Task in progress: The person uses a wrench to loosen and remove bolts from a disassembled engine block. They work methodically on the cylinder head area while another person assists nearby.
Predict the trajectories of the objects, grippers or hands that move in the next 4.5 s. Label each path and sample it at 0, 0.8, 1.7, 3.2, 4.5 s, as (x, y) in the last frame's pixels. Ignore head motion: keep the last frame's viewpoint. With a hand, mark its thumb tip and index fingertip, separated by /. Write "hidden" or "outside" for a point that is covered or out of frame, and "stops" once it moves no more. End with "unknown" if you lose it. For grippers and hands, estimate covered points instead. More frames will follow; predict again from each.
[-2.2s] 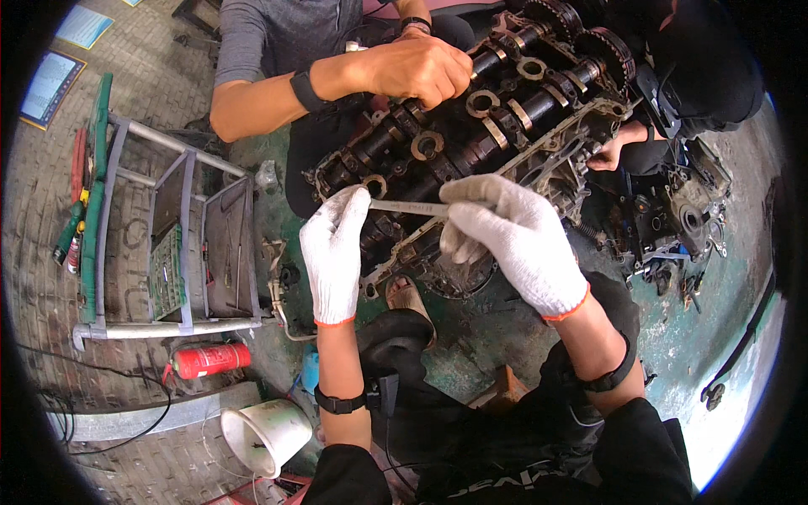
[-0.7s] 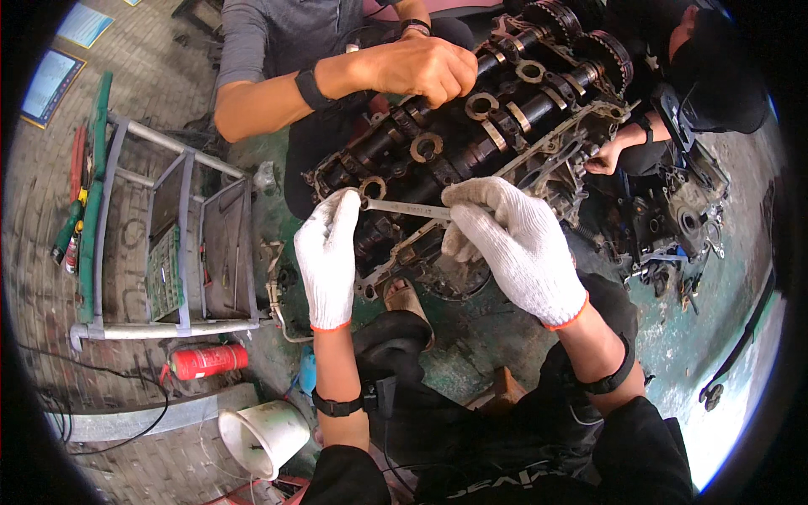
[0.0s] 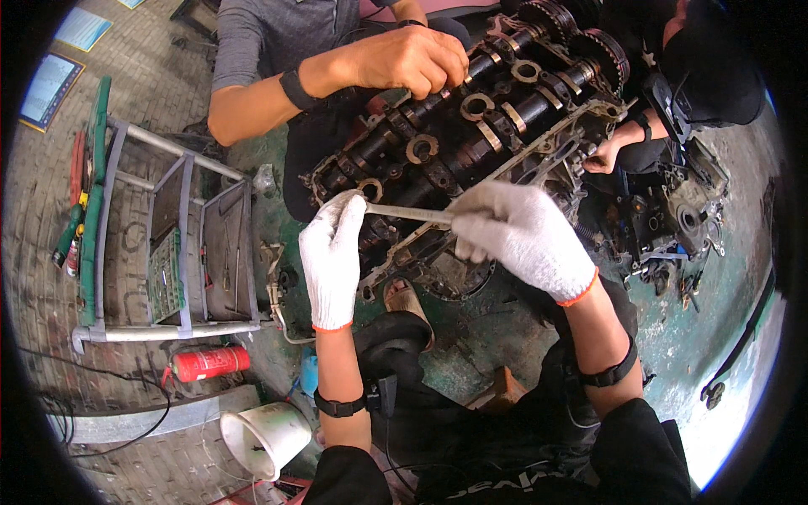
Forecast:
silver combination wrench: (419, 215) (383, 248) (387, 254) (388, 254) (407, 226)
right hand: (462, 222)/(457, 225) (402, 293)/(399, 286) (397, 304)/(390, 290) (407, 296)/(401, 289) (437, 238)/(426, 238)

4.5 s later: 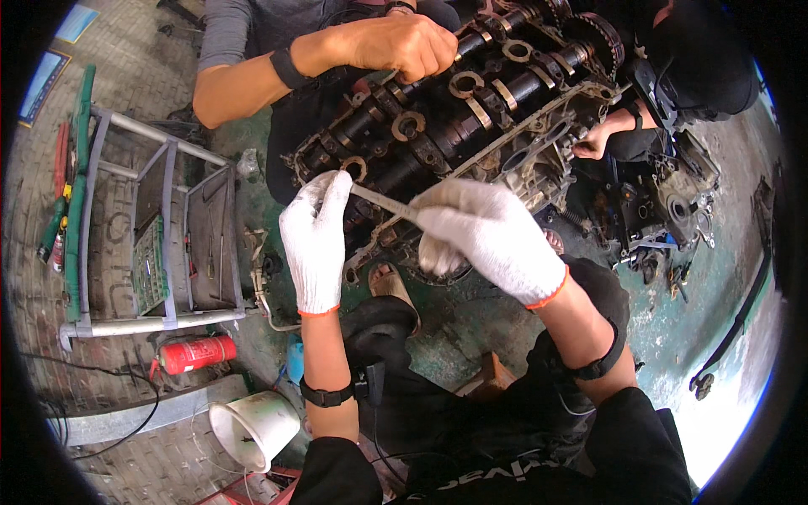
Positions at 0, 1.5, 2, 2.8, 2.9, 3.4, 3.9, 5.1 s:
silver combination wrench: (393, 206) (393, 206) (360, 245) (403, 185) (403, 193) (358, 243) (389, 207) (404, 184)
right hand: (425, 218)/(412, 218) (425, 223)/(416, 230) (364, 303)/(349, 284) (447, 174)/(432, 176) (441, 189)/(428, 191) (367, 304)/(371, 301) (416, 226)/(409, 229) (453, 168)/(440, 171)

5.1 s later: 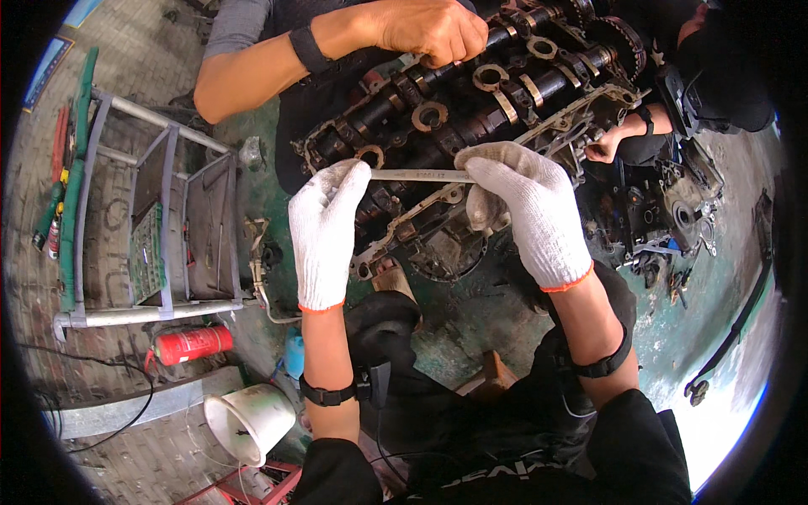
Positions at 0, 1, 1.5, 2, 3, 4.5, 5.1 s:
silver combination wrench: (423, 175) (363, 232) (413, 191) (376, 234) (411, 200) (378, 233) (370, 230)
left hand: (360, 169)/(356, 165) (334, 165)/(343, 157) (354, 170)/(346, 160) (356, 170)/(353, 164) (354, 169)/(353, 161) (355, 168)/(356, 163) (331, 163)/(345, 160)
right hand: (477, 161)/(462, 164) (375, 310)/(384, 303) (460, 188)/(441, 190) (387, 298)/(383, 298) (461, 213)/(438, 212) (397, 297)/(394, 299) (396, 303)/(389, 295)

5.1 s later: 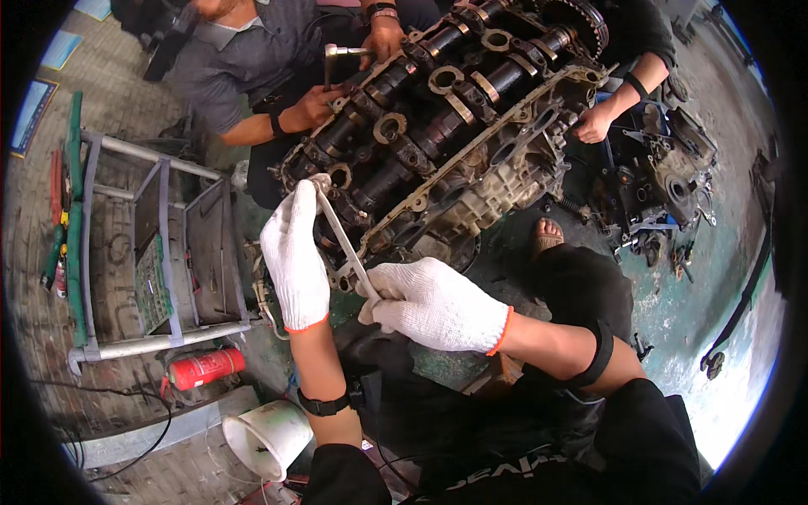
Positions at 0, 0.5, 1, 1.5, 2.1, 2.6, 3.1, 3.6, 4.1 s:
silver combination wrench: (346, 245) (383, 204) (387, 210) (390, 177) (401, 179) (391, 229) (381, 246) (370, 254) (340, 244)
left hand: (302, 186)/(318, 181) (307, 188)/(313, 181) (315, 185)/(321, 182) (318, 181)/(327, 180) (340, 176)/(347, 182) (338, 182)/(342, 178) (338, 176)/(342, 174) (342, 171)/(343, 173) (314, 171)/(324, 182)
right hand: (377, 312)/(371, 305) (434, 234)/(423, 245) (446, 230)/(445, 246) (449, 162)/(429, 167) (434, 179)/(421, 170) (392, 253)/(389, 198) (386, 296)/(375, 217) (376, 309)/(359, 226) (385, 275)/(343, 255)

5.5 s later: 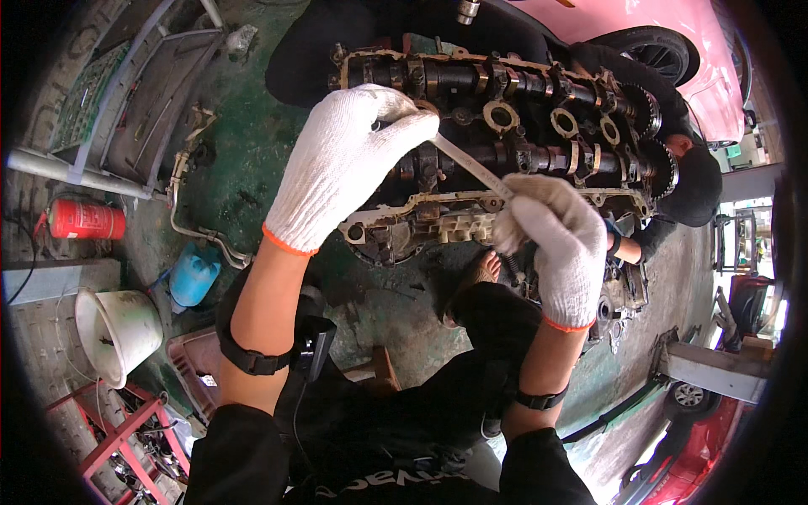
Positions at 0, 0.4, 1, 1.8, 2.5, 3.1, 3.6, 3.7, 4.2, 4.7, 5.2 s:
silver combination wrench: (477, 170) (443, 197) (441, 195) (436, 204) (407, 207) (414, 216) (421, 212) (425, 207) (427, 215) (403, 206) (440, 186)
left hand: (429, 122)/(411, 119) (433, 123)/(415, 119) (437, 106)/(421, 114) (436, 121)/(413, 121) (430, 114)/(415, 96) (458, 121)/(444, 116) (431, 120)/(421, 119) (437, 126)/(426, 124) (435, 127)/(424, 112) (439, 123)/(421, 120) (427, 99)/(416, 108)
right hand: (526, 198)/(511, 181) (453, 259)/(432, 242) (458, 270)/(428, 244) (448, 262)/(431, 252) (616, 295)/(641, 244) (645, 340)/(682, 271) (628, 332)/(677, 238) (625, 330)/(674, 228) (595, 355)/(656, 188) (399, 256)/(401, 241) (448, 242)/(422, 228)

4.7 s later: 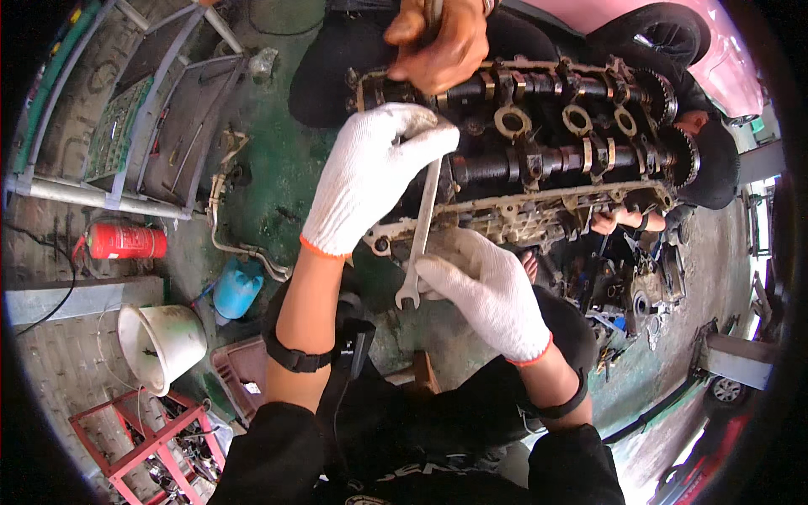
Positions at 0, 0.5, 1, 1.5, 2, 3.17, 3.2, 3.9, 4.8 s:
silver combination wrench: (424, 217) (456, 197) (501, 176) (433, 219) (469, 183) (502, 167) (502, 167) (480, 199) (473, 189)
left hand: (450, 136)/(436, 134) (434, 116)/(429, 124) (446, 133)/(430, 131) (450, 131)/(434, 129) (432, 124)/(416, 134) (448, 127)/(429, 132) (448, 126)/(428, 131) (446, 137)/(432, 131) (440, 124)/(426, 137)
right hand: (421, 264)/(426, 250) (465, 249)/(443, 238) (553, 190)/(529, 180) (413, 268)/(401, 258) (499, 215)/(484, 206) (563, 180)/(537, 167) (562, 181)/(537, 168) (502, 228)/(487, 224) (505, 221)/(492, 212)

